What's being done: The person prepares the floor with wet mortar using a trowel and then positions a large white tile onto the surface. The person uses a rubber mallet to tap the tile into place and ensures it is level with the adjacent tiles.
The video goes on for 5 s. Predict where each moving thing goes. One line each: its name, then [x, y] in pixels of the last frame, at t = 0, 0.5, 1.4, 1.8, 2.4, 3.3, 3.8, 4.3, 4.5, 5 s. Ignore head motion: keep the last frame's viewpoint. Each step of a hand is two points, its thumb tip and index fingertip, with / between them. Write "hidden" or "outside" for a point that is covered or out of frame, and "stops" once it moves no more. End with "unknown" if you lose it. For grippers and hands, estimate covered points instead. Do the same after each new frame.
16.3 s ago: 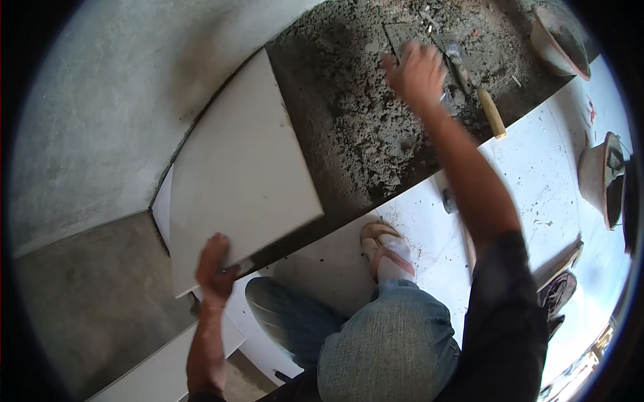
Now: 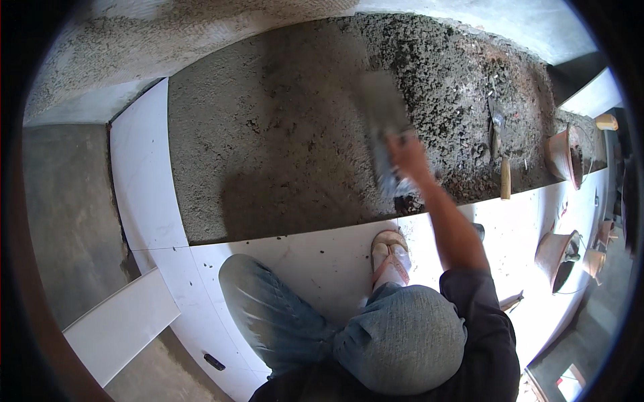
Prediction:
large white tile: hidden hidden [277, 149] [287, 146] [275, 139] [272, 129] [263, 142] [263, 147] [267, 147] [273, 128]
flat rectangular trowel: [388, 133] [350, 80] [467, 124] stops
right hand: [391, 136]/[403, 142] [346, 70]/[360, 78] [464, 115]/[480, 116] [379, 178]/[387, 183] [381, 106]/[394, 99] [298, 63]/[306, 44] [188, 77]/[198, 54] [181, 87]/[191, 62] [210, 119]/[205, 95] [366, 81]/[393, 87]

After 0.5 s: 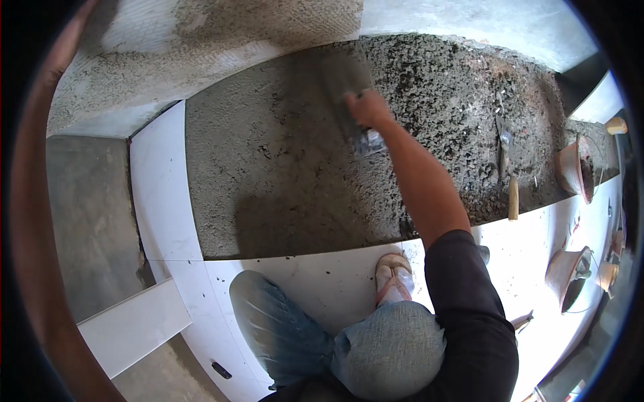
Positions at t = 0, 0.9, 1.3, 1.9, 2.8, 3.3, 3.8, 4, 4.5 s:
large white tile: hidden [284, 175] [296, 170] [285, 162] [282, 153] [274, 166] [273, 170] [277, 171] [283, 152]
flat rectangular trowel: [354, 104] [472, 142] stops
right hand: [349, 95]/[364, 102] [468, 133]/[484, 133] [383, 202]/[391, 206] [384, 130]/[397, 122] [303, 89]/[309, 70] [201, 101]/[209, 79] [195, 111]/[203, 86] [222, 143]/[217, 120] [369, 104]/[397, 108]

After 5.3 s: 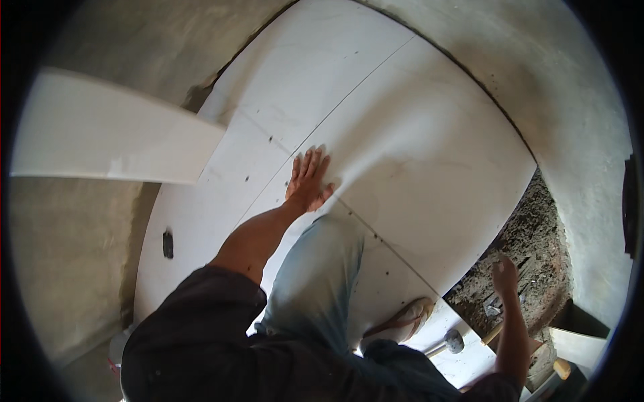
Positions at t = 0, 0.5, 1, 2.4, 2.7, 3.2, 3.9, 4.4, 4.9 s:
rubber mallet with wooden handle: [445, 345] [445, 345] [448, 346] [519, 318] [539, 291] [508, 234] [489, 228] [498, 215] [491, 218]
left hand: [326, 187]/[319, 159] [258, 160]/[237, 150] [290, 170]/[274, 160] [467, 259]/[480, 244] [446, 298]/[456, 294] [345, 313]/[351, 291] [436, 235]/[443, 218] [426, 187]/[418, 158] [420, 185]/[408, 155]
right hand: [494, 262]/[498, 255] [461, 360]/[469, 366] [443, 340]/[446, 344] [477, 315]/[469, 314] [492, 292]/[491, 287] [467, 254]/[462, 253] [464, 256]/[455, 266] [486, 241]/[471, 248] [469, 246]/[457, 259]

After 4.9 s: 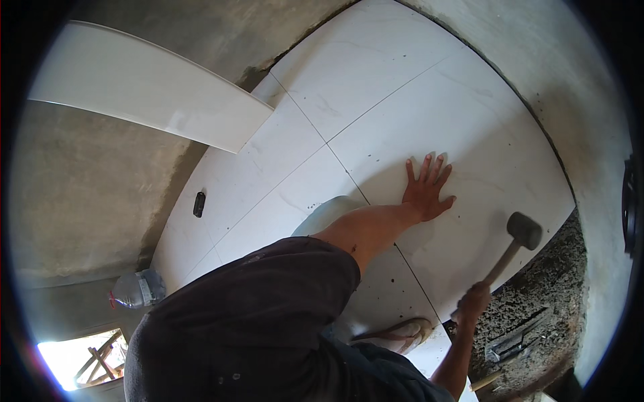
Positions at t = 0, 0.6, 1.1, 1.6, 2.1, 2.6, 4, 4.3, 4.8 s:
rubber mallet with wooden handle: [514, 248] [520, 256] [521, 258] [506, 261] [507, 284] [534, 250] [560, 230] [550, 212] [553, 199]
left hand: [453, 199]/[448, 165] [427, 163]/[411, 130] unknown
right hand: [489, 280]/[473, 290] [484, 280]/[479, 286] [484, 285]/[477, 291] [468, 294]/[463, 301] [468, 303]/[452, 310] [505, 286]/[487, 295] [532, 244]/[514, 248] [531, 240]/[512, 249] [540, 230]/[523, 241]

